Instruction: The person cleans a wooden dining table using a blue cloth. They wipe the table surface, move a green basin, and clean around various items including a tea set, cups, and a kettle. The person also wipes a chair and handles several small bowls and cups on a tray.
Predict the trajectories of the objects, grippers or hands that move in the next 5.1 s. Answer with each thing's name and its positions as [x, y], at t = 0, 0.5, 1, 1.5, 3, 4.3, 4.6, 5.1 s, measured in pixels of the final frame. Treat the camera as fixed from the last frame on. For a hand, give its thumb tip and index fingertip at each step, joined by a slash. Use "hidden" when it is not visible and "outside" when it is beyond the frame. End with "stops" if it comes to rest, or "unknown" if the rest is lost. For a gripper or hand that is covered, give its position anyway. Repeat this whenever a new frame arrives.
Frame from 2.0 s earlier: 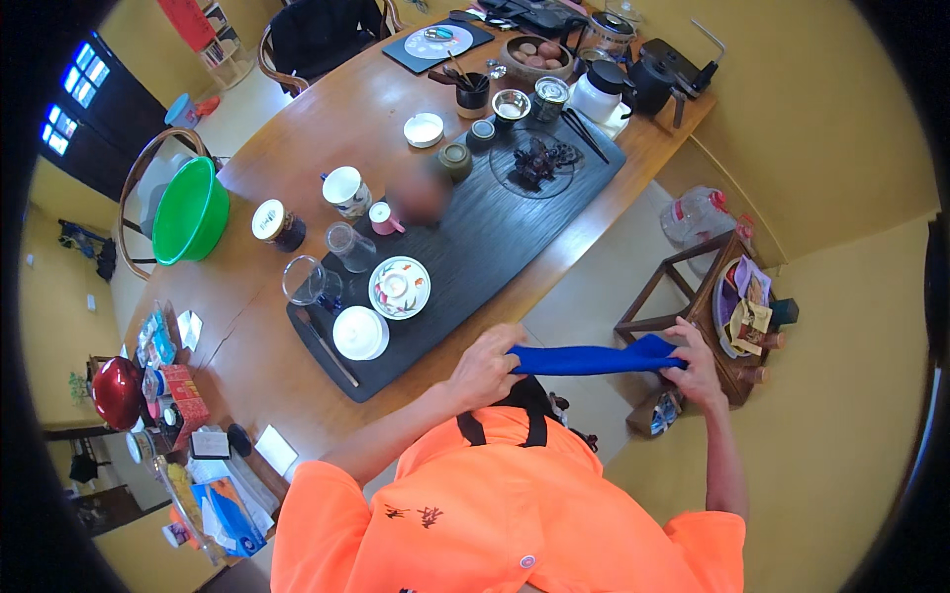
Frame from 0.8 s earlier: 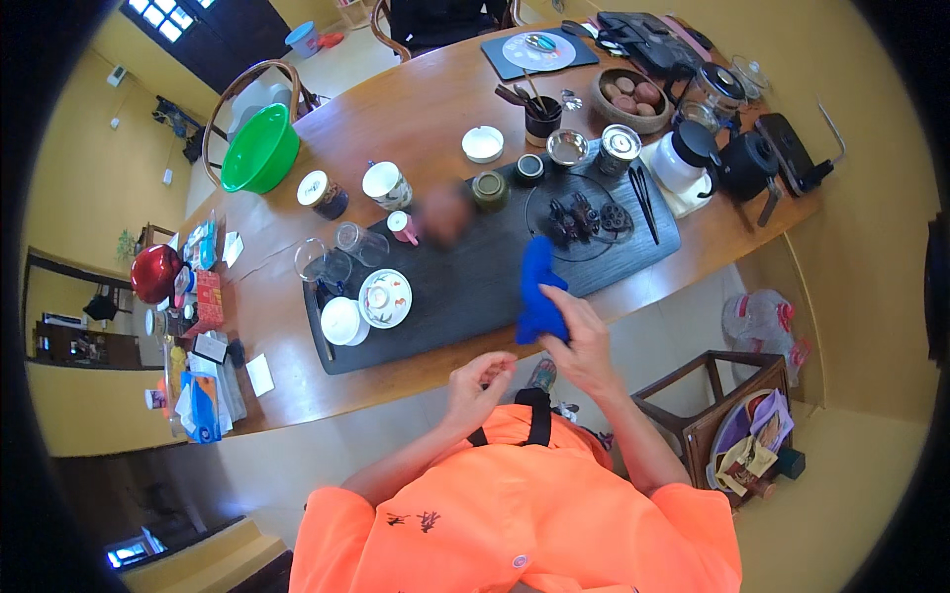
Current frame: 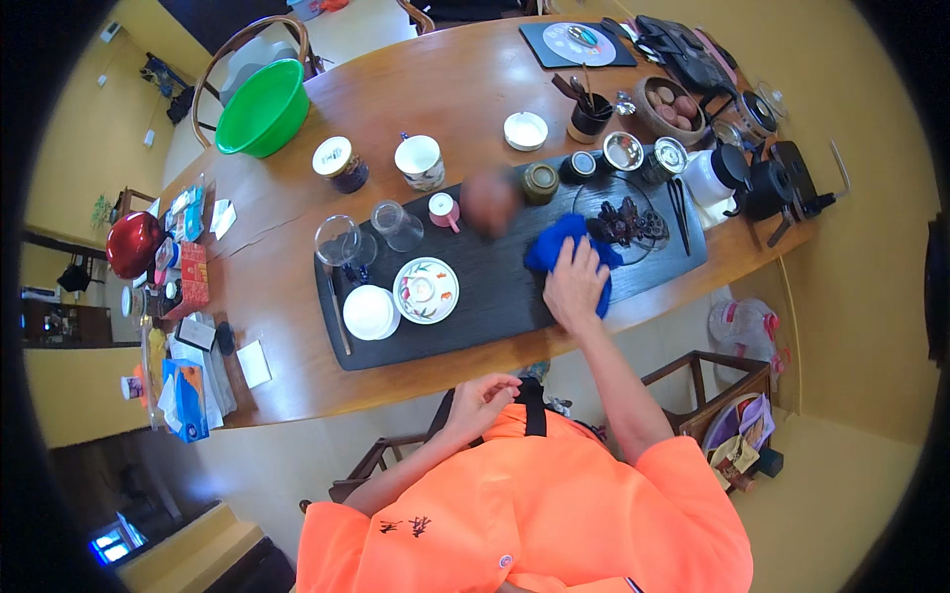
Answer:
blue cloth: [568, 258] [566, 273] [569, 271] [572, 280] [617, 196] [695, 240] [697, 261] [631, 231]
dark tea pet figurine: [617, 224] [617, 224] [617, 224] [617, 224] hidden hidden [612, 222] [590, 256]
left hand: [508, 390]/[513, 382] [431, 362]/[425, 339] [447, 344]/[442, 316] [449, 317]/[434, 260] [607, 245]/[591, 197] [636, 257]/[648, 205] [625, 247]/[631, 217] [600, 271]/[605, 238]
right hand: [557, 270]/[572, 240] [552, 295]/[560, 258] [560, 289]/[567, 256] [564, 304]/[566, 267] [617, 223]/[627, 195] [717, 242]/[704, 229] [717, 265]/[704, 253] [613, 253]/[620, 222]

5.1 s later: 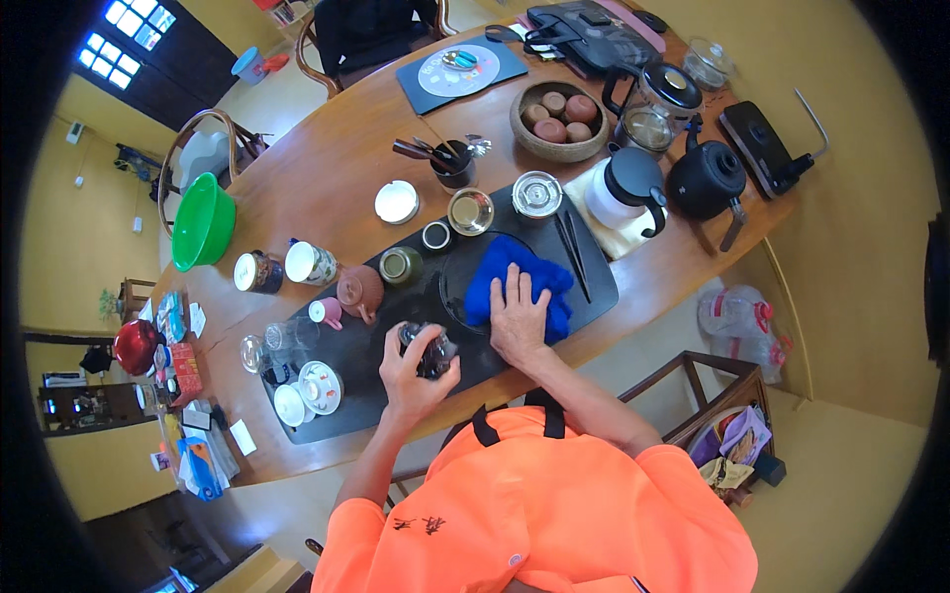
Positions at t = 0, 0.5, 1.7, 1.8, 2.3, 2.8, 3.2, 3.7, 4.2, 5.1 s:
blue cloth: [517, 285] [494, 306] [585, 385] [584, 386] [623, 375] [650, 303] [561, 263] [589, 260] [650, 366] [585, 397]
dark tea pet figurine: [429, 350] [429, 353] [496, 287] [496, 284] [488, 288] stops
black tea tongs: [574, 254] [574, 254] [574, 254] [574, 254] [571, 255] [560, 280] [513, 330] [544, 303] [558, 250] [566, 263]
left hand: [449, 358]/[437, 331] [451, 362]/[440, 334] [515, 311]/[510, 249] [513, 311]/[508, 249] [579, 313]/[572, 283] [561, 320]/[567, 311] [522, 382]/[526, 372] [550, 352]/[555, 339] [571, 285]/[570, 269] [421, 372]/[385, 352]
right hand: [500, 314]/[499, 279] [486, 331]/[480, 305] [590, 407]/[591, 379] [589, 409]/[590, 380] [621, 387]/[619, 361] [645, 316]/[658, 278] [538, 297]/[532, 265] [579, 286]/[574, 256] [650, 365]/[648, 340] [617, 403]/[590, 375]

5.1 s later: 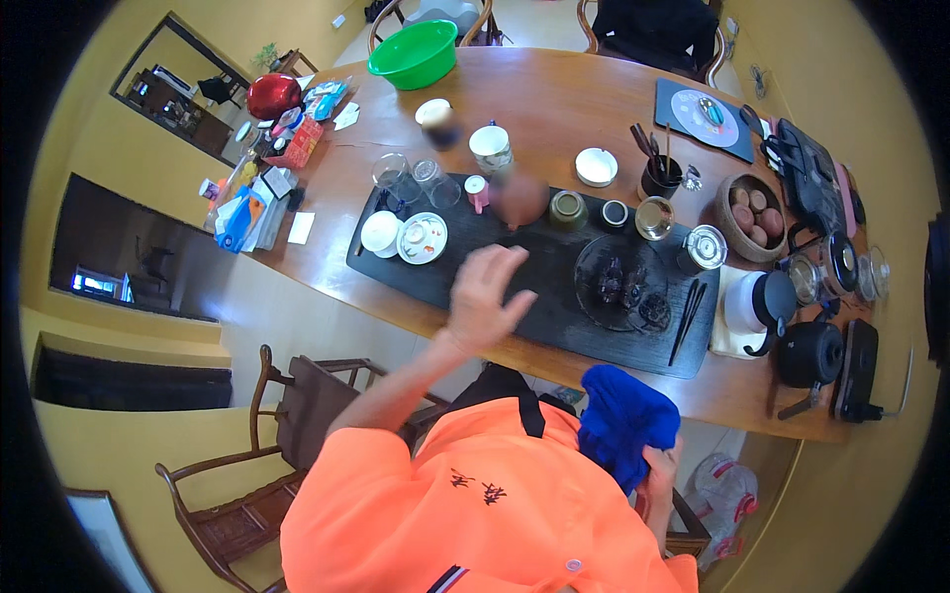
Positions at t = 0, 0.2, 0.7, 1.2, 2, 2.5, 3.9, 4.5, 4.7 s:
blue cloth: [625, 423] [568, 382] [513, 289] [471, 256] [558, 292] [569, 302] stops
floral lidded gaiwan: [422, 237] [422, 237] [435, 244] [385, 245] [453, 255] [448, 252] stops
left hand: [528, 295]/[522, 255] [444, 270]/[439, 210] [432, 275]/[458, 229] [388, 277]/[404, 225] [457, 285]/[470, 230] [460, 287]/[436, 225] [403, 264]/[384, 238] [392, 236]/[385, 225] [373, 226]/[369, 219]
right hand: [641, 448]/[639, 411] [581, 396]/[581, 361] [492, 316]/[495, 282] [456, 278]/[449, 251] [541, 320]/[548, 287] [447, 262]/[460, 240] [443, 260]/[460, 242] [445, 262]/[461, 246] [453, 252]/[467, 238]

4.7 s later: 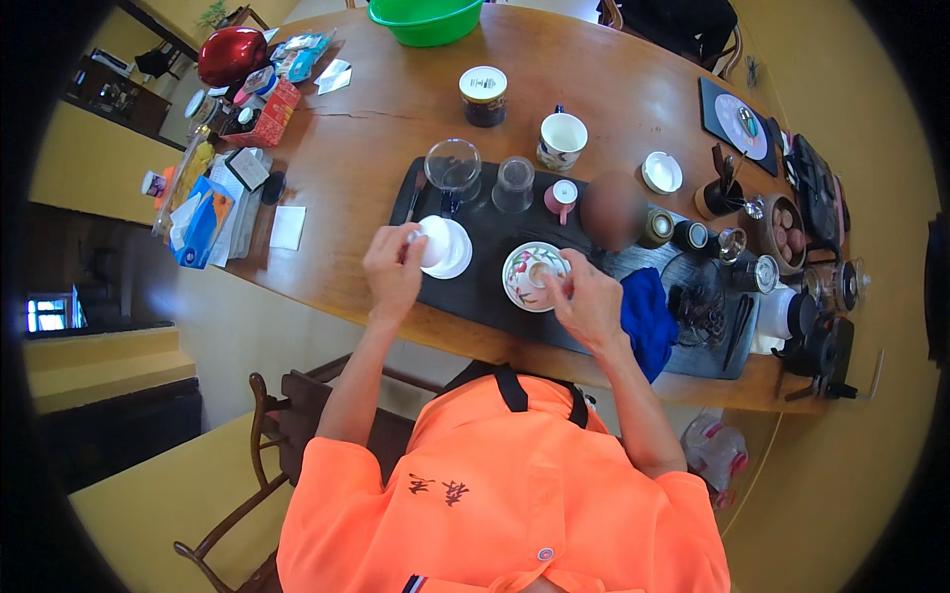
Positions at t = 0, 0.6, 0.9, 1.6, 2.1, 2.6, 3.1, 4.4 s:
white gaiwan lid: [432, 242] [431, 257] [388, 248] [377, 281] [374, 275] [382, 280] [406, 276] [418, 253]
white gaiwan bowl: [448, 251] [448, 251] [448, 251] [450, 252] [449, 256] [439, 296] [486, 275] [451, 252]
left hand: [423, 240]/[413, 228] [399, 263]/[414, 242] [366, 249]/[376, 233] [352, 276]/[363, 266] [349, 272]/[361, 262] [358, 273]/[373, 262] [381, 268]/[397, 258] [404, 256]/[402, 239]
right hand: [547, 279]/[562, 261] [526, 291]/[520, 284] [522, 295]/[515, 287] [472, 244]/[484, 242] [471, 250]/[482, 259] [478, 287]/[490, 285] [524, 274]/[530, 272] [467, 246]/[478, 249]

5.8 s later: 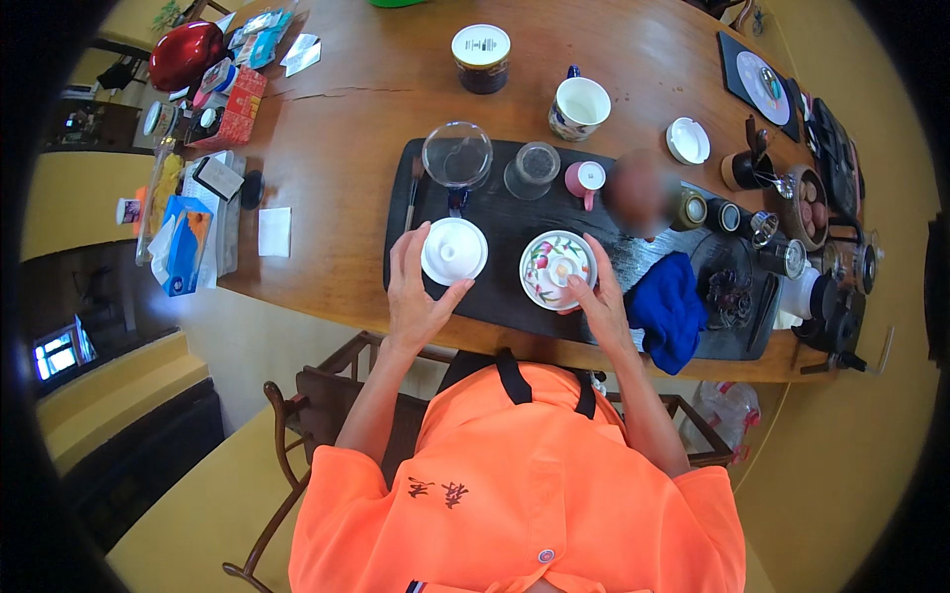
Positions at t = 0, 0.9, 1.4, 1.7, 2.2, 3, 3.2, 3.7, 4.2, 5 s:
blue cloth: [668, 308] [668, 308] [668, 308] [668, 308] [668, 308] [657, 299] [654, 293] [646, 325] [530, 336] [488, 254]
floral lidded gaiwan: [558, 270] [560, 265] [606, 261] stops
white gaiwan lid: [453, 251] [453, 251] [453, 251] [453, 251] [453, 251] [453, 251] [453, 251] [453, 251] [451, 252] [359, 291]
white gaiwan bowl: [453, 254] [453, 254] [453, 254] [453, 254] [453, 254] [453, 254] [453, 254] [453, 254] [454, 254] [368, 291]
white saucer: hidden hidden hidden hidden hidden hidden hidden hidden [464, 257] [380, 287]
left hand: [464, 280]/[426, 227] [474, 283]/[430, 217] [472, 277]/[428, 221] [470, 278]/[426, 226] [475, 274]/[432, 220] [474, 271]/[432, 220] [473, 274]/[433, 223] [478, 277]/[445, 218] [467, 275]/[442, 221] [390, 311]/[334, 259]
right hand: [569, 276]/[585, 235] [575, 272]/[586, 235] [620, 267]/[634, 237] [617, 279]/[647, 245] [606, 276]/[615, 250] [672, 291]/[692, 269] [659, 318]/[680, 291] [656, 363]/[667, 330] [555, 372]/[556, 334] [475, 302]/[474, 263]

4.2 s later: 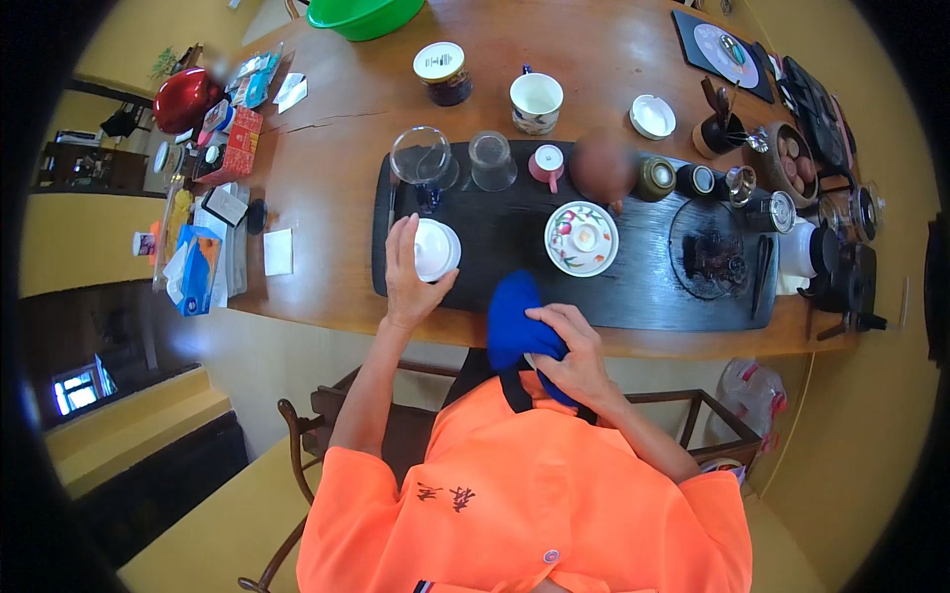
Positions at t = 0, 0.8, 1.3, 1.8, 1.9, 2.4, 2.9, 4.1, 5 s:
blue cloth: [521, 329] [453, 252] [474, 256] [496, 278] [508, 295] [537, 338] [523, 348] [369, 225] [373, 293]
white gaiwan lid: [430, 249] [348, 289] [366, 278] [418, 259] [427, 256] [438, 251] stops
white gaiwan bowl: [435, 252] [357, 290] [375, 279] [421, 261] [431, 260] stops
white saucer: [442, 252] [366, 284] [385, 274] [427, 260] [435, 260] hidden hidden hidden hidden
wooden tea brush: [392, 205] [392, 205] [392, 205] [392, 205] [392, 205] [392, 205] [394, 215] [352, 195] [381, 202]
left hand: [449, 270]/[416, 218] [379, 308]/[322, 260] [395, 299]/[345, 246] [438, 281]/[408, 224] [445, 281]/[416, 224] [456, 274]/[425, 218] [392, 245]/[372, 234] [340, 231]/[340, 233] [371, 228]/[367, 231]
right hand: [541, 355]/[535, 314] [462, 297]/[454, 259] [481, 301]/[478, 262] [503, 321]/[500, 285] [515, 338]/[510, 302] [548, 380]/[543, 339] [542, 385]/[531, 349] [381, 258]/[388, 229] [382, 328]/[388, 300]

